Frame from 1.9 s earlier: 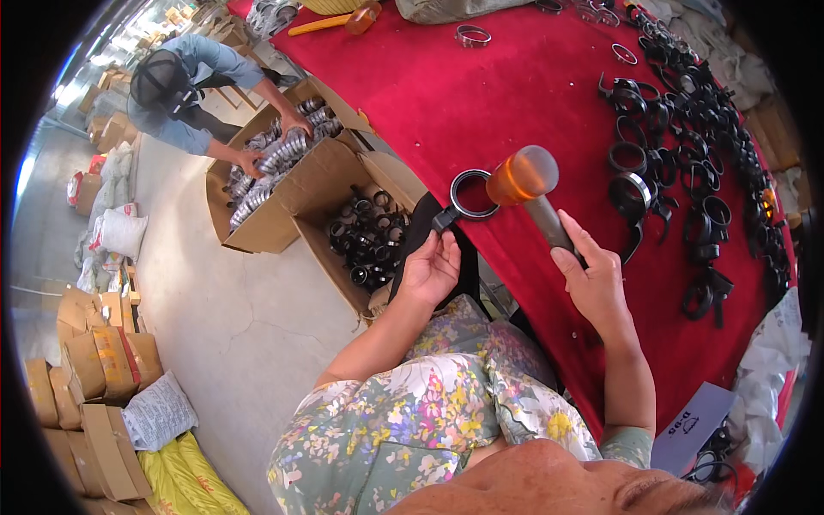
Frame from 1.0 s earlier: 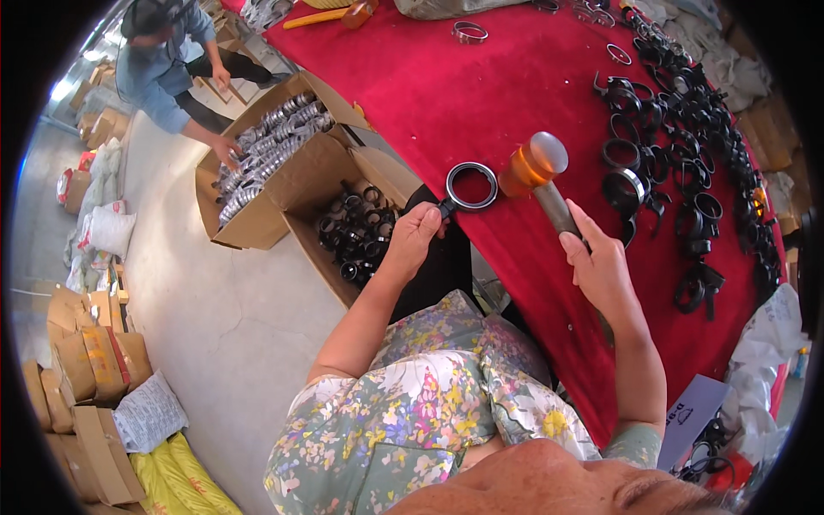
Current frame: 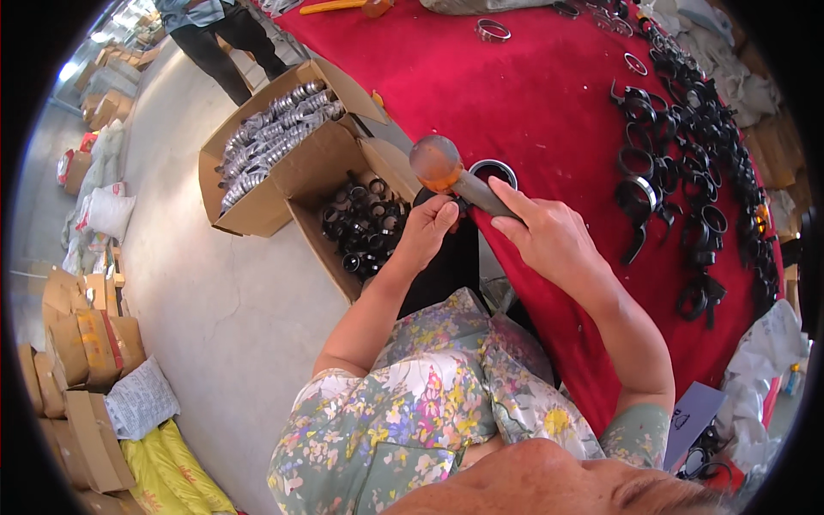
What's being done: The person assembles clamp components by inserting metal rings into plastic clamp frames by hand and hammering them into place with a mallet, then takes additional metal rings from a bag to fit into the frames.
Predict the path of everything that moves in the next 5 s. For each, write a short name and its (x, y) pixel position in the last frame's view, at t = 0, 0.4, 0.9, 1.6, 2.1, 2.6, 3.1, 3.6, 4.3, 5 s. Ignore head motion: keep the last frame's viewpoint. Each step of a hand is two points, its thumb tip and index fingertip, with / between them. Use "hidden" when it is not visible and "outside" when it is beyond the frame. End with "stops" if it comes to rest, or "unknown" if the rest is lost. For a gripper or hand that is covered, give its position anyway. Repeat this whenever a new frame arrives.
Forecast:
mallet with amber head and dark handle: (471, 189) (502, 205) (548, 233) (581, 174) (515, 157) (577, 183) (573, 205) (569, 205) (563, 205) (557, 211)
black plastic clamp with metal ring: (491, 178) (503, 178) (489, 178) (490, 182) (491, 184) (429, 211) hidden hidden hidden hidden
black plastic clamp with metal ring: (637, 197) (637, 197) (637, 197) (637, 197) (637, 197) (637, 197) (637, 197) (637, 197) (639, 199) (554, 83)
silver metal ring: (493, 28) (493, 28) (493, 28) (493, 28) (493, 28) (493, 28) (493, 28) (520, 44) (575, 99) (575, 99)
silver metal ring: (492, 32) (492, 32) (492, 32) (492, 32) (492, 32) (492, 32) (492, 32) (517, 47) (573, 103) (573, 103)
left hand: (455, 200)/(456, 218) (453, 202)/(460, 214) (453, 202)/(459, 215) (452, 201)/(461, 216) (452, 200)/(459, 217) (385, 217)/(398, 227) (486, 78)/(482, 69) (510, 55)/(513, 51) (618, 193)/(635, 182) (519, 79)/(529, 64)
right hand: (499, 220)/(498, 180) (520, 242)/(522, 200) (564, 278)/(572, 231) (587, 219)/(600, 181) (537, 197)/(539, 156) (590, 221)/(593, 187) (584, 240)/(592, 209) (579, 239)/(584, 208) (571, 239)/(579, 210) (571, 248)/(577, 214)

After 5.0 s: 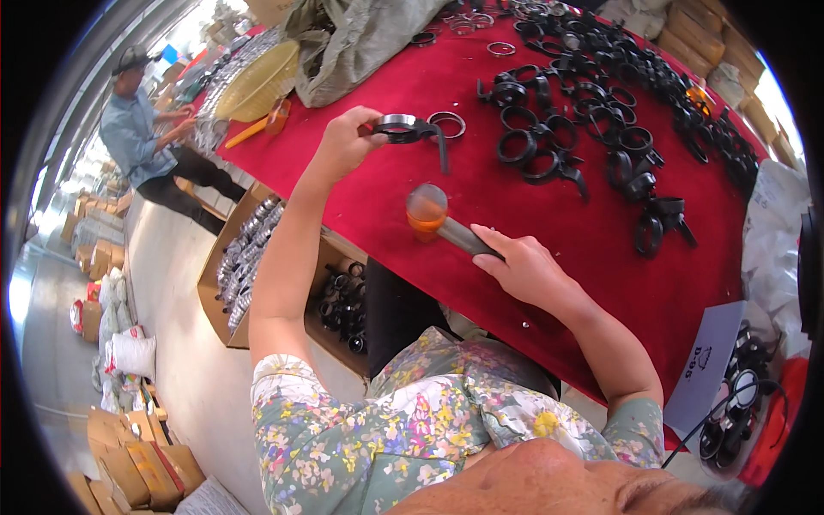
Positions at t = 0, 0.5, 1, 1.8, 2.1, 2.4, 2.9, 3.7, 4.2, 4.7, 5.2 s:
mallet with amber head and dark handle: (456, 233) (463, 228) (449, 242) (473, 172) (444, 208) (422, 219) (406, 254) (477, 266) (484, 235) (458, 209) (411, 205)
black plastic clamp with metal ring: (402, 129) (387, 242) (391, 244) (405, 252) stops
left hand: (382, 140)/(383, 122) (385, 226)/(383, 214) (385, 275)/(383, 271) (389, 282)/(407, 286) (393, 276)/(409, 291) (391, 273)/(409, 288) (395, 279)/(412, 284) (392, 273)/(407, 282) (388, 271)/(403, 280) stops
right hand: (482, 258)/(479, 225) (486, 259)/(486, 234) (472, 269)/(471, 236) (494, 224)/(486, 174) (468, 239)/(461, 195) (448, 247)/(440, 210) (438, 274)/(422, 238) (507, 299)/(496, 257) (510, 269)/(505, 227) (480, 240)/(478, 206) (437, 232)/(434, 197)

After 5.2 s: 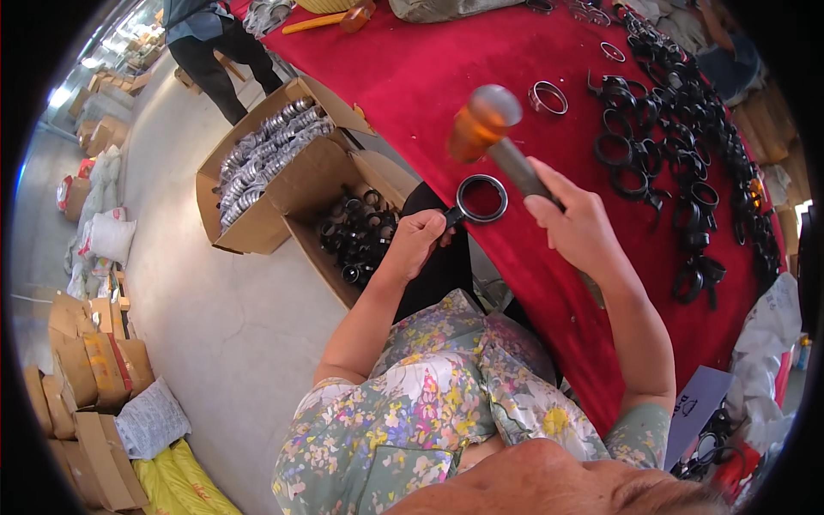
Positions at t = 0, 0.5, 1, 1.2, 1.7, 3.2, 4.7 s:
mallet with amber head and dark handle: (510, 160) (575, 197) (564, 202) (551, 209) (542, 197) (589, 219) (613, 185)
black plastic clamp with metal ring: (480, 200) (457, 228) (476, 229) (481, 227) (467, 221) hidden hidden
black plastic clamp frame: (613, 149) (613, 149) (613, 149) (613, 149) (613, 149) (621, 126) (511, 144)
silver metal ring: (550, 98) (550, 98) (550, 98) (550, 98) (550, 98) (550, 98) (530, 105)
silver metal ring: (546, 100) (546, 100) (546, 100) (546, 100) (546, 100) (546, 100) (525, 107)
left hand: (439, 215)/(447, 230) (413, 235)/(420, 253) (433, 233)/(438, 253) (437, 231)/(442, 252) (420, 227)/(440, 239) (598, 145)/(588, 128) (512, 91)/(522, 105)
right hand: (530, 199)/(534, 161) (582, 233)/(582, 203) (571, 251)/(580, 206) (563, 249)/(567, 209) (554, 235)/(553, 204) (583, 251)/(579, 224) (542, 117)/(541, 118)

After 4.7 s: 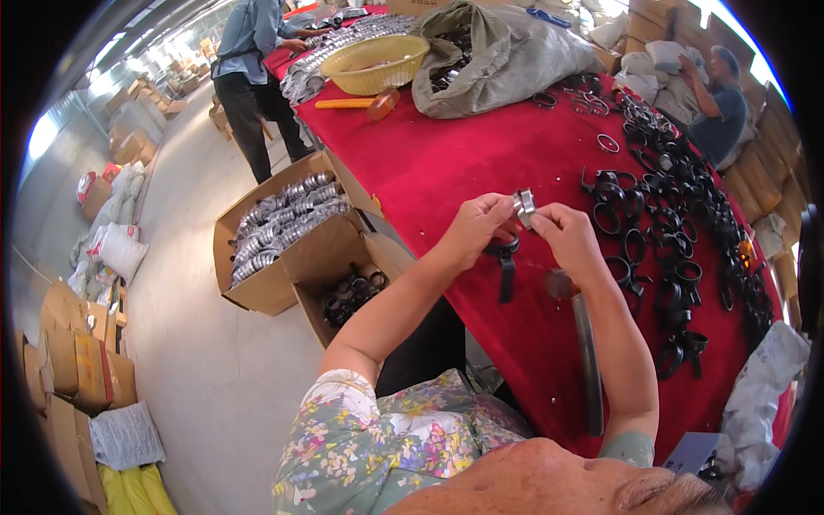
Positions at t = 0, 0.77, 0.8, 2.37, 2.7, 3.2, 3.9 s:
black plastic clamp frame: (503, 248) (501, 249) (498, 247) (513, 248) (520, 258) (525, 264) (544, 279)
silver metal ring: (527, 207) (566, 243) (563, 245) (532, 274) (530, 276) (524, 293) (544, 310)
left hand: (511, 196)/(519, 207) (532, 198)/(529, 207) (534, 200)/(531, 209) (500, 274)/(474, 235) (500, 283)/(481, 246) (503, 283)/(483, 248) (525, 308)/(501, 259)
right hand: (535, 219)/(535, 219) (575, 234)/(568, 243) (573, 237)/(565, 246) (545, 306)/(540, 296) (544, 306)/(542, 298) (543, 326)/(547, 312) (547, 325)/(549, 277)

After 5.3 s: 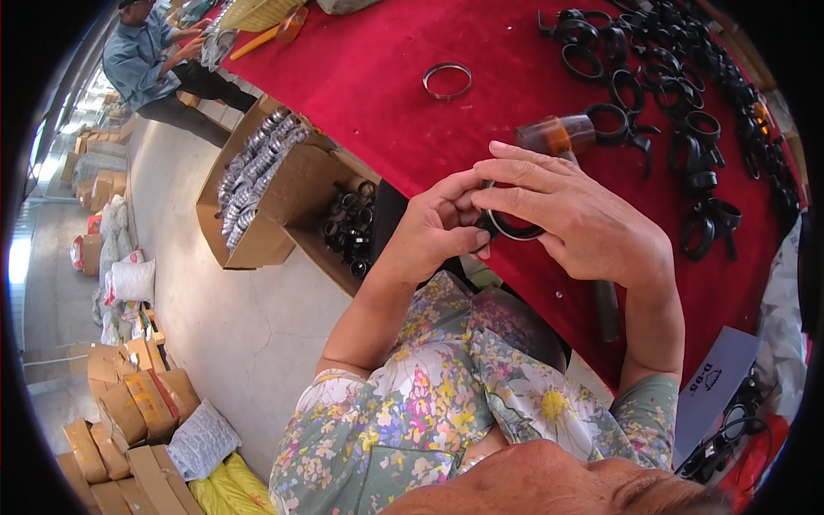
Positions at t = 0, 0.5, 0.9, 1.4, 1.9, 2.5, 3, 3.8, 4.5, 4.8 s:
black plastic clamp frame: (512, 216) (511, 221) (497, 206) (493, 200) (488, 197) (485, 192) (493, 204) (490, 203) (505, 216) (511, 221)
silver metal ring: (516, 211) (514, 218) (498, 204) (494, 200) (489, 196) (488, 192) (501, 202) (497, 201) (513, 215) (519, 220)
left hand: (484, 237)/(492, 171) (475, 245)/(494, 181) (473, 207)/(477, 171) (461, 198)/(467, 164) (453, 184)/(443, 149) (461, 196)/(452, 155) (480, 242)/(457, 156) (476, 235)/(459, 158) (487, 246)/(490, 176) (493, 254)/(495, 178)
right hand: (541, 221)/(489, 195) (540, 241)/(478, 204) (528, 202)/(502, 118) (511, 169)/(502, 158) (507, 157)/(496, 169) (488, 232)/(473, 154) (505, 227)/(479, 165) (501, 227)/(481, 168) (512, 244)/(502, 186) (518, 245)/(509, 189)

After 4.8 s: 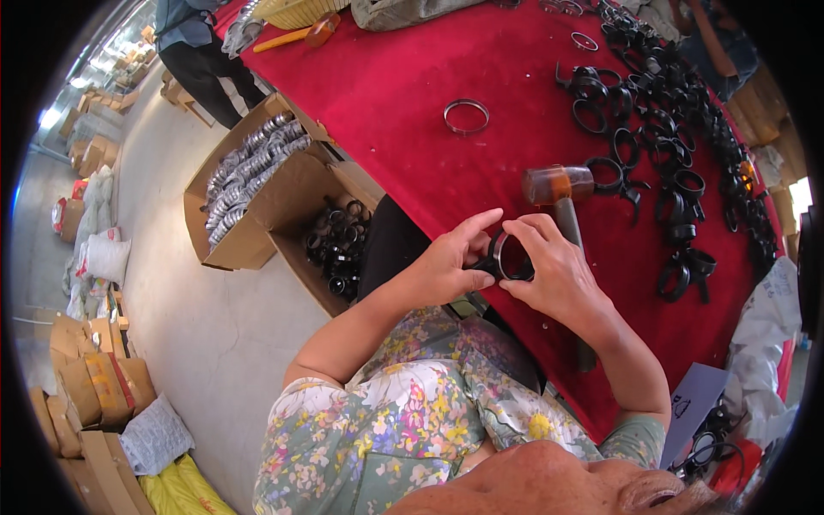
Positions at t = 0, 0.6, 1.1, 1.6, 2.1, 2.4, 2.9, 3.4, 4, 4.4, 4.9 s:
black plastic clamp frame: (509, 255) (512, 236) (504, 253) (499, 253) (510, 247) (513, 244) (514, 246) (513, 245) (507, 249) stops
silver metal ring: (516, 255) (537, 239) (513, 254) (505, 258) (512, 246) (517, 243) (517, 245) (517, 244) (510, 248) stops
left hand: (488, 284)/(498, 214) (488, 275)/(490, 196) (486, 282)/(493, 202) (489, 279)/(492, 200) (488, 284)/(493, 203) (493, 285)/(495, 201) (489, 284)/(490, 201) (490, 283)/(490, 200) (486, 283)/(485, 205) stops
right hand: (512, 277)/(512, 226) (533, 267)/(527, 203) (521, 280)/(504, 217) (526, 269)/(506, 222) (514, 278)/(519, 206) (506, 278)/(526, 204) (500, 279)/(526, 207) (499, 281)/(524, 207) (491, 285)/(518, 211) (502, 286)/(505, 209) (501, 280)/(508, 212)

